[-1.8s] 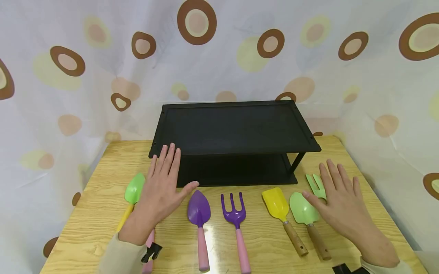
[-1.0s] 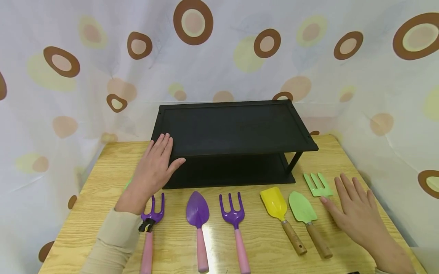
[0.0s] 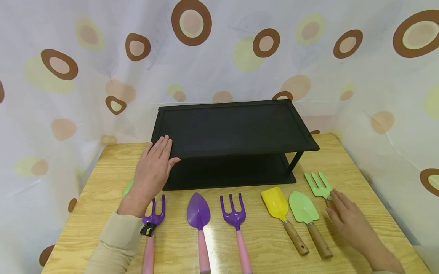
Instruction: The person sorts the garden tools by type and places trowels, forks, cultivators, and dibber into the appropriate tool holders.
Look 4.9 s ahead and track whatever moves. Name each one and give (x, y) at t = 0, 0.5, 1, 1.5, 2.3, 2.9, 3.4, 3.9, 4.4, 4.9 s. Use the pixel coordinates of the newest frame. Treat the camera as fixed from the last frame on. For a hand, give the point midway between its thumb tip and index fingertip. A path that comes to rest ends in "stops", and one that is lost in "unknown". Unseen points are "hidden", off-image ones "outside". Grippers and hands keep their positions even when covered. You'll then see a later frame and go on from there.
light green hand fork with wooden handle: (325, 195) (325, 195) (325, 195) (328, 194) (333, 177) (338, 158) (339, 143) (328, 132) (310, 124) (296, 122)
right hand: (329, 197) (326, 205) (327, 204) (329, 203) (335, 189) (340, 171) (342, 156) (331, 145) (314, 136) (302, 134)

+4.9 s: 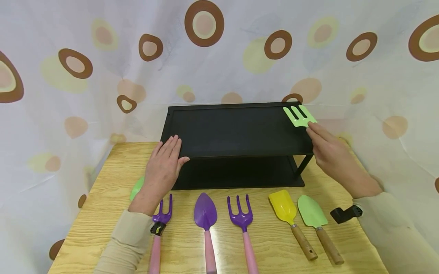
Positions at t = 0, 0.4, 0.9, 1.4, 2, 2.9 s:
light green hand fork with wooden handle: (307, 125) (300, 124) stops
right hand: (313, 136) (304, 134) (300, 132) (297, 131) (306, 131) unknown

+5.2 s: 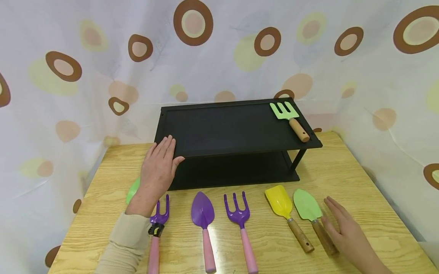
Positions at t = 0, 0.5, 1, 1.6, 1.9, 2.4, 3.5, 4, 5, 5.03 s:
light green trowel with wooden handle: (313, 219) (313, 219) (312, 220) (314, 218) (317, 216) (313, 207) (289, 175) (284, 168) (276, 158) (276, 158)
right hand: (324, 204) (317, 216) (315, 222) (314, 224) (315, 222) (313, 215) (292, 182) (286, 174) (276, 163) (276, 163)

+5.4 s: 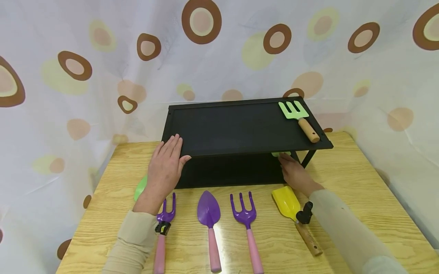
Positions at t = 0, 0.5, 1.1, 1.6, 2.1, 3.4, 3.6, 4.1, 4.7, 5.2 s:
right hand: (282, 161) (281, 158) (281, 159) (288, 167) (300, 182) (299, 223) stops

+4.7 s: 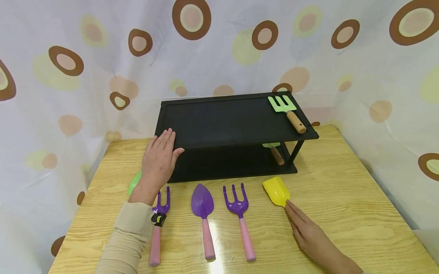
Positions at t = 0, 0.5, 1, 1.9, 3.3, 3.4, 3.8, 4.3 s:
yellow scoop with wooden handle: (285, 206) (286, 205) (284, 204) (273, 188) (254, 159) (253, 157) (250, 153) (246, 149)
right hand: (290, 213) (290, 213) (289, 212) (279, 195) (257, 164) (256, 162) (253, 156) (248, 154)

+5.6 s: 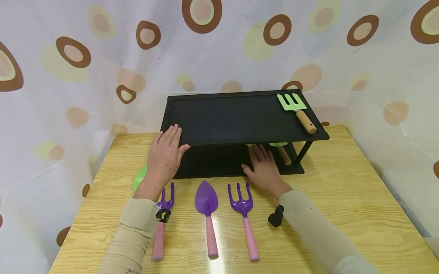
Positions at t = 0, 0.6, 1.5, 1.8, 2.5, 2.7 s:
right hand: (251, 156) (265, 169) (324, 156) (320, 141) (313, 130) unknown

